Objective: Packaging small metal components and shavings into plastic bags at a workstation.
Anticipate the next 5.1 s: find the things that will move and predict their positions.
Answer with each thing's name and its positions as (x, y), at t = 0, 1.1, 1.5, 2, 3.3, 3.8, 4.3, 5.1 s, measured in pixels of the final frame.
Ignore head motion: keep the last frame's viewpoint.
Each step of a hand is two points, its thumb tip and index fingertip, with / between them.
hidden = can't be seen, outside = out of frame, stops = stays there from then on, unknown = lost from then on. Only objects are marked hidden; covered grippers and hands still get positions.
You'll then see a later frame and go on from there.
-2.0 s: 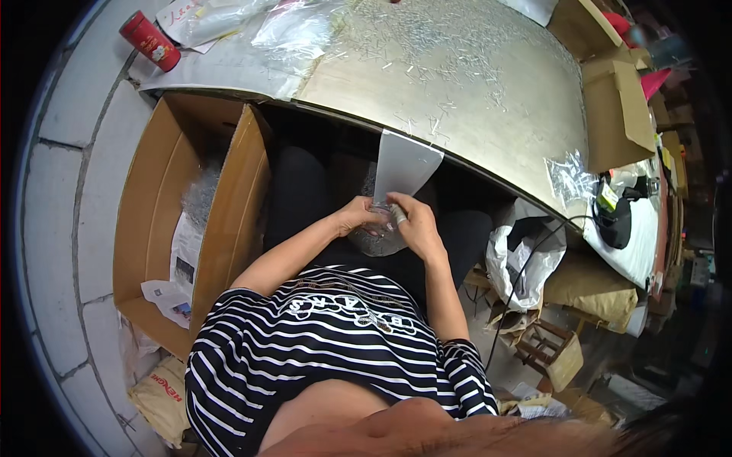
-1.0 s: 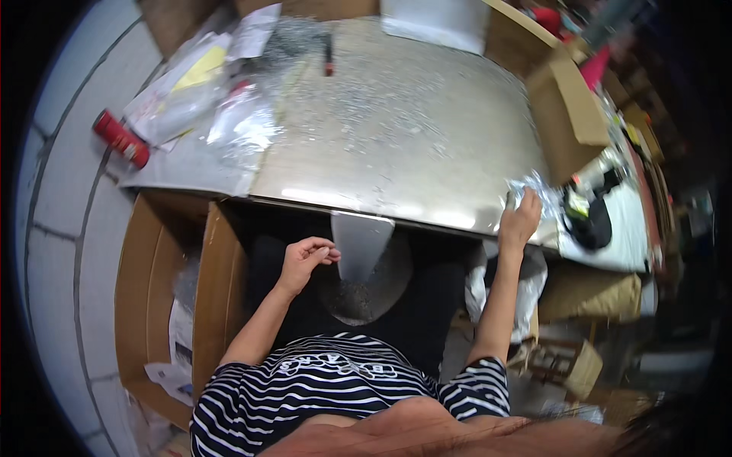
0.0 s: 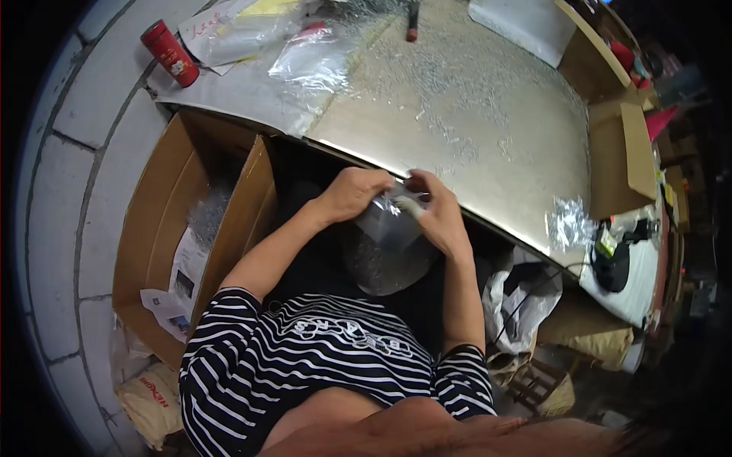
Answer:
small clear plastic bag: (389, 214) (383, 254) (381, 254) (386, 262) (522, 219) hidden hidden hidden
small clear plastic bag: hidden hidden hidden hidden hidden hidden (371, 158) (379, 256)
left hand: (385, 185)/(384, 185) (379, 246)/(375, 233) (382, 223)/(390, 234) (373, 221)/(399, 240) (359, 224)/(377, 232) (344, 132)/(340, 115) (357, 167)/(358, 156) (380, 234)/(385, 233)
right hand: (404, 197)/(412, 185) (445, 223)/(444, 218) (416, 144)/(415, 119) (434, 242)/(433, 221) (535, 222)/(535, 221) (517, 147)/(518, 123) (460, 142)/(468, 120) (397, 235)/(399, 237)

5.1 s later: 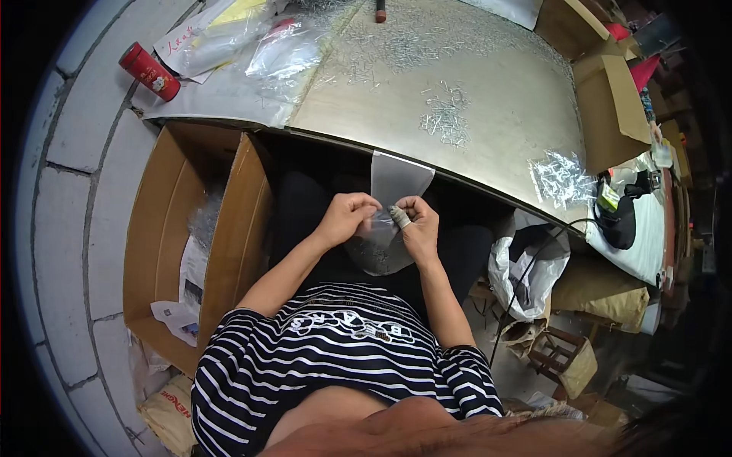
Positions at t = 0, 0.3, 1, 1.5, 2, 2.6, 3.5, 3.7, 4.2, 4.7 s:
small clear plastic bag: (376, 232) (367, 266) (372, 221) (386, 233) (376, 254) (553, 181) hidden hidden hidden hidden
small clear plastic bag: hidden hidden hidden hidden hidden hidden (324, 121) (331, 149) (374, 216) (370, 256)
left hand: (374, 210)/(380, 209) (364, 246)/(362, 245) (380, 203)/(380, 189) (362, 195)/(395, 216) (377, 241)/(383, 241) (364, 188)/(374, 187) (341, 145)/(335, 118) (336, 138)/(335, 133) (380, 188)/(380, 188) (366, 242)/(363, 240)
right hand: (392, 209)/(393, 211) (383, 259)/(383, 257) (424, 144)/(419, 117) (431, 225)/(421, 206) (388, 240)/(383, 224) (548, 199)/(553, 189) (434, 118)/(421, 99) (439, 132)/(429, 113) (384, 202)/(388, 194) (383, 253)/(382, 247)

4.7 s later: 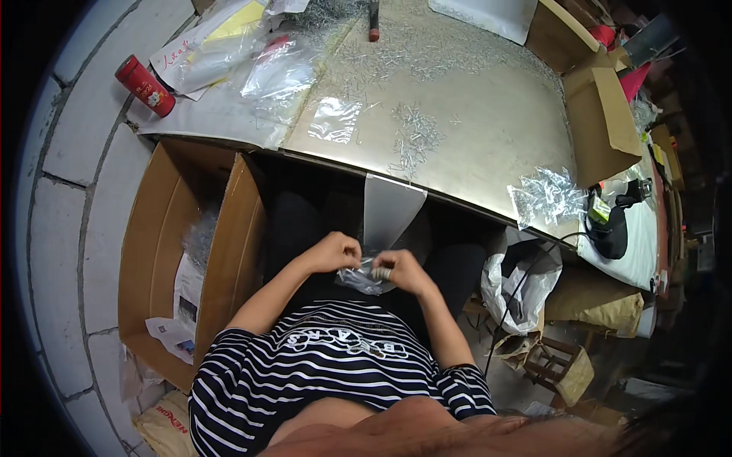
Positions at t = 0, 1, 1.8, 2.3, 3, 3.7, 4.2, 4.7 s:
small clear plastic bag: (364, 275) (377, 250) (372, 268) (529, 192) hidden hidden hidden hidden
small clear plastic bag: (334, 119) (334, 119) (334, 119) (350, 136) (344, 176) (370, 268) (370, 244) (379, 250)
left hand: (360, 262)/(356, 259) (352, 215)/(375, 237) (376, 249)/(385, 250) (337, 148)/(337, 138) (339, 160)/(339, 159) (363, 255)/(358, 251) (373, 223)/(381, 221) (357, 216)/(381, 237)
right hand: (376, 272)/(375, 266) (422, 232)/(412, 211) (385, 257)/(383, 246) (518, 170)/(525, 161) (395, 131)/(396, 114) (387, 261)/(387, 259) (381, 127)/(385, 109) (418, 213)/(410, 197)

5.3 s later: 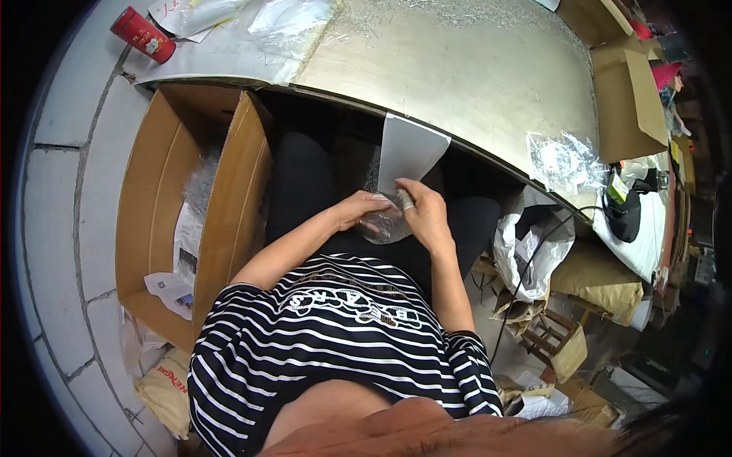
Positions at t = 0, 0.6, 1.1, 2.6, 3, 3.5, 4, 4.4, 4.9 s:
small clear plastic bag: (383, 217) (476, 159) hidden hidden hidden hidden hidden hidden hidden
small clear plastic bag: hidden hidden hidden (387, 58) (457, 122) (442, 162) (406, 178) (387, 216) (392, 213)
small clear plastic bag: hidden hidden hidden (354, 88) (378, 76) stops
left hand: (388, 205)/(395, 208) (359, 152)/(383, 155) (330, 100)/(336, 94) (354, 107)/(357, 94) (331, 34)/(332, 36) (349, 68)/(350, 59) (403, 155)/(405, 153) (393, 199)/(391, 196) (376, 201)/(371, 193)
right hand: (406, 196)/(400, 182) (496, 154)/(498, 152) (521, 80)/(521, 66) (395, 34)/(399, 38) (474, 101)/(471, 106) (460, 140)/(461, 142) (424, 164)/(428, 155) (401, 194)/(401, 187) (420, 199)/(422, 196)

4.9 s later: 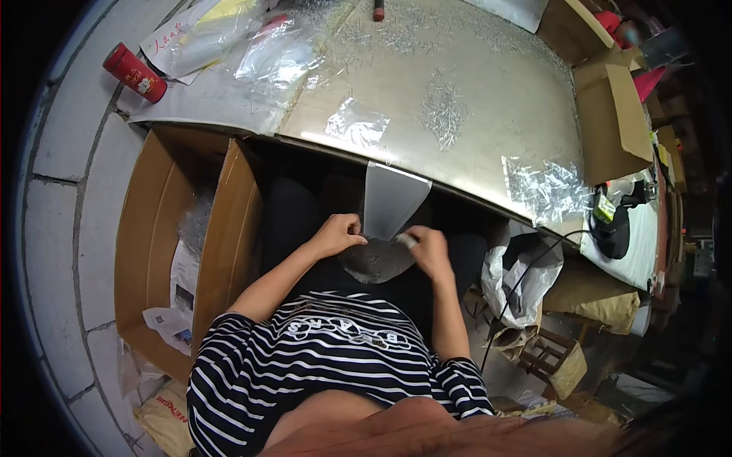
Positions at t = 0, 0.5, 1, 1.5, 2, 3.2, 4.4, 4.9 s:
small clear plastic bag: (379, 254) (372, 235) (376, 241) (375, 247) (366, 263) hidden hidden hidden
small clear plastic bag: (357, 123) (357, 123) (357, 123) (357, 123) (357, 123) (348, 110) (367, 235) (375, 237)
left hand: (363, 243)/(357, 235) (376, 215)/(377, 211) (352, 200)/(378, 225) (376, 255)/(383, 238) (369, 251)/(375, 253) (344, 104)/(344, 110) (374, 213)/(373, 202) (351, 201)/(374, 231)
right hand: (405, 239)/(407, 236) (452, 132)/(460, 116) (432, 211)/(434, 187) (397, 246)/(389, 228) (379, 248)/(380, 239) (410, 88)/(412, 71) (412, 139)/(416, 119) (422, 220)/(418, 201)

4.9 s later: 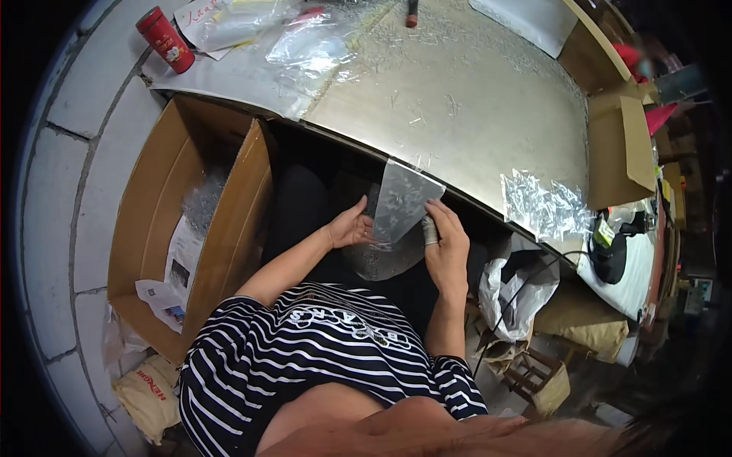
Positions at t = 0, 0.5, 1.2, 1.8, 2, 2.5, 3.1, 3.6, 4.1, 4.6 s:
small clear plastic bag: (382, 235) (377, 251) (378, 249) (387, 243) (450, 216) (514, 195) hidden hidden hidden hidden
left hand: (363, 197)/(382, 230) (379, 249)/(388, 234) (380, 222)/(391, 236) (386, 234)/(391, 228) (363, 210)/(374, 212) (484, 206)/(487, 176) (514, 214)/(528, 175) stops
right hand: (434, 222)/(433, 204) (399, 248)/(394, 229) (401, 240)/(401, 224) (400, 226)/(400, 222) (458, 205)/(456, 202) (524, 198)/(525, 194) (551, 221)/(552, 220) (586, 218)/(585, 222) (583, 211)/(582, 212) (580, 192)/(578, 199)

